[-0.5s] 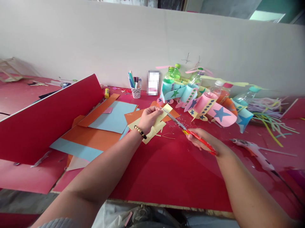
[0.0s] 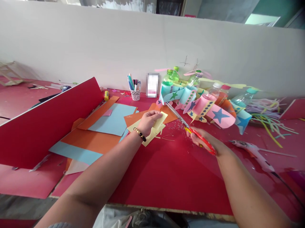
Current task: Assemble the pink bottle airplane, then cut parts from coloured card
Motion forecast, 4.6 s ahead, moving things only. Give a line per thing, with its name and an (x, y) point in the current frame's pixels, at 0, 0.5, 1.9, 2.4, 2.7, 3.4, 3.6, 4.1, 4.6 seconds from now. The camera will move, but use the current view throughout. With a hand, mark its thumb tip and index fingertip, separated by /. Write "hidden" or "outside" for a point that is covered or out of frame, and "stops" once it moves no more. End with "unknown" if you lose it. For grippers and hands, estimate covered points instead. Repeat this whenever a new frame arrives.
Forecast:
small yellow card strip: (160, 120) (158, 121) (158, 122) (161, 122) (175, 130) (194, 130) (190, 130) (177, 116) (166, 109)
left hand: (163, 114)/(160, 116) (163, 113)/(160, 115) (163, 114)/(160, 115) (166, 116)/(162, 117) (178, 127)/(171, 123) (178, 129)/(172, 126) (178, 124)/(174, 127) (164, 117)/(162, 120) (155, 109)/(153, 109)

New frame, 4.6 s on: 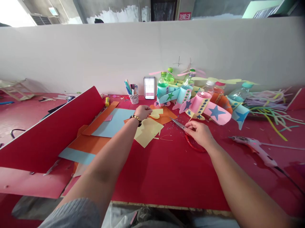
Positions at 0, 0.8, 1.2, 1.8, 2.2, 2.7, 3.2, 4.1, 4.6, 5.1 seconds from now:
small yellow card strip: (158, 111) (149, 116) stops
large yellow card sheet: (148, 131) (148, 132) (132, 127) (135, 130) (153, 164) (144, 145) (142, 142) (151, 131) (165, 140) (167, 144)
notched orange card sheet: (162, 117) (162, 117) (162, 117) (146, 149) (140, 125) stops
left hand: (153, 111)/(150, 111) (147, 130)/(146, 126) (132, 124)/(130, 120) (137, 127)/(135, 125) (152, 157)/(161, 151) (143, 141)/(149, 135) (142, 139)/(144, 138) (147, 130)/(150, 125) (147, 140)/(148, 132) (150, 152)/(155, 148)
right hand: (185, 129)/(185, 127) (147, 155)/(144, 137) (163, 140)/(163, 126) (167, 167)/(163, 144) (169, 162)/(163, 144) (181, 176)/(177, 148) (171, 174)/(169, 147) (164, 146)/(165, 143) (182, 140)/(179, 138) (182, 145)/(177, 131)

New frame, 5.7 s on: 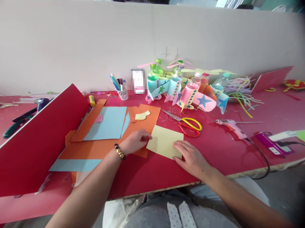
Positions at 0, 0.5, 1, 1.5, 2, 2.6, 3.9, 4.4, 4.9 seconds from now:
large yellow card sheet: (165, 142) (161, 132) (156, 127) (157, 125) (156, 126) (158, 133) (157, 127) stops
left hand: (145, 143)/(152, 141) (147, 134)/(149, 136) (144, 133)/(144, 135) (145, 129)/(143, 131) (141, 135)/(143, 136) (151, 135)/(152, 137) (147, 132)/(146, 134) stops
right hand: (175, 156)/(172, 148) (169, 147)/(167, 137) (165, 135)/(166, 135) (169, 129)/(170, 130) (174, 130)/(171, 134) (166, 152)/(161, 133) (167, 131)/(171, 135) (167, 129)/(171, 131) (166, 130)/(171, 130)

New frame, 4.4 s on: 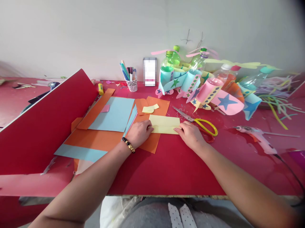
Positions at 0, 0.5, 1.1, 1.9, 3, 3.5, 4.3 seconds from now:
left hand: (152, 128)/(150, 130) (151, 127)/(150, 129) (151, 127)/(150, 125) (169, 147)/(171, 134) (163, 142)/(167, 134) (154, 138)/(158, 134) (163, 138)/(163, 135)
right hand: (175, 128)/(180, 132) (174, 129)/(179, 130) (175, 129)/(179, 132) (176, 129)/(180, 132) (167, 155)/(168, 132) (174, 156)/(174, 132) (168, 148)/(172, 130)

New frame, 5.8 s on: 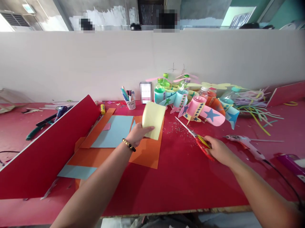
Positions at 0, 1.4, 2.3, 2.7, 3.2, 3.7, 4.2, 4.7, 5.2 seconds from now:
red and yellow scissors: (197, 137) (172, 145) (173, 144) (173, 146) (173, 147) (172, 149) stops
large yellow card sheet: (153, 120) (133, 115) (143, 118) (143, 118) (142, 117) (142, 115) (146, 118) stops
left hand: (156, 128)/(155, 125) (141, 118)/(139, 117) (152, 123)/(147, 116) (152, 123)/(147, 116) (152, 122)/(149, 118) (148, 118)/(151, 120) (154, 123)/(155, 123) (156, 124)/(158, 122) (156, 124)/(158, 122)
right hand: (202, 148)/(200, 144) (189, 144)/(171, 159) (194, 141)/(171, 158) (195, 142)/(174, 160) (191, 144)/(174, 161) (184, 155)/(172, 162) (181, 156)/(170, 159) (183, 155)/(174, 160) (183, 156)/(174, 161)

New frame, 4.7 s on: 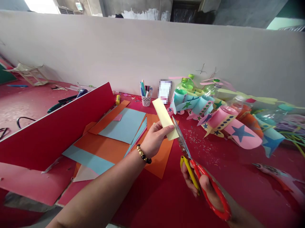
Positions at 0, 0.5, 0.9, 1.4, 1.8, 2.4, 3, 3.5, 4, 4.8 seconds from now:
large yellow card sheet: (165, 118) (165, 118) (165, 118) (165, 117) (160, 122) (168, 129) (168, 129) (166, 128) (170, 137) (173, 139)
left hand: (174, 126)/(176, 125) (175, 126)/(177, 125) (174, 126)/(176, 125) (175, 126)/(175, 126) (162, 116)/(162, 117) (169, 121)/(171, 121) (170, 121)/(170, 123) (165, 118)/(166, 119) (166, 119)/(167, 122) (167, 121)/(168, 125)
right hand: (206, 175)/(187, 175) (205, 176)/(186, 177) (207, 176)/(189, 178) (205, 178)/(190, 179) (200, 180)/(186, 181) (201, 178)/(187, 177) (206, 180)/(190, 181) (202, 180)/(189, 181) (201, 179)/(183, 176) unknown

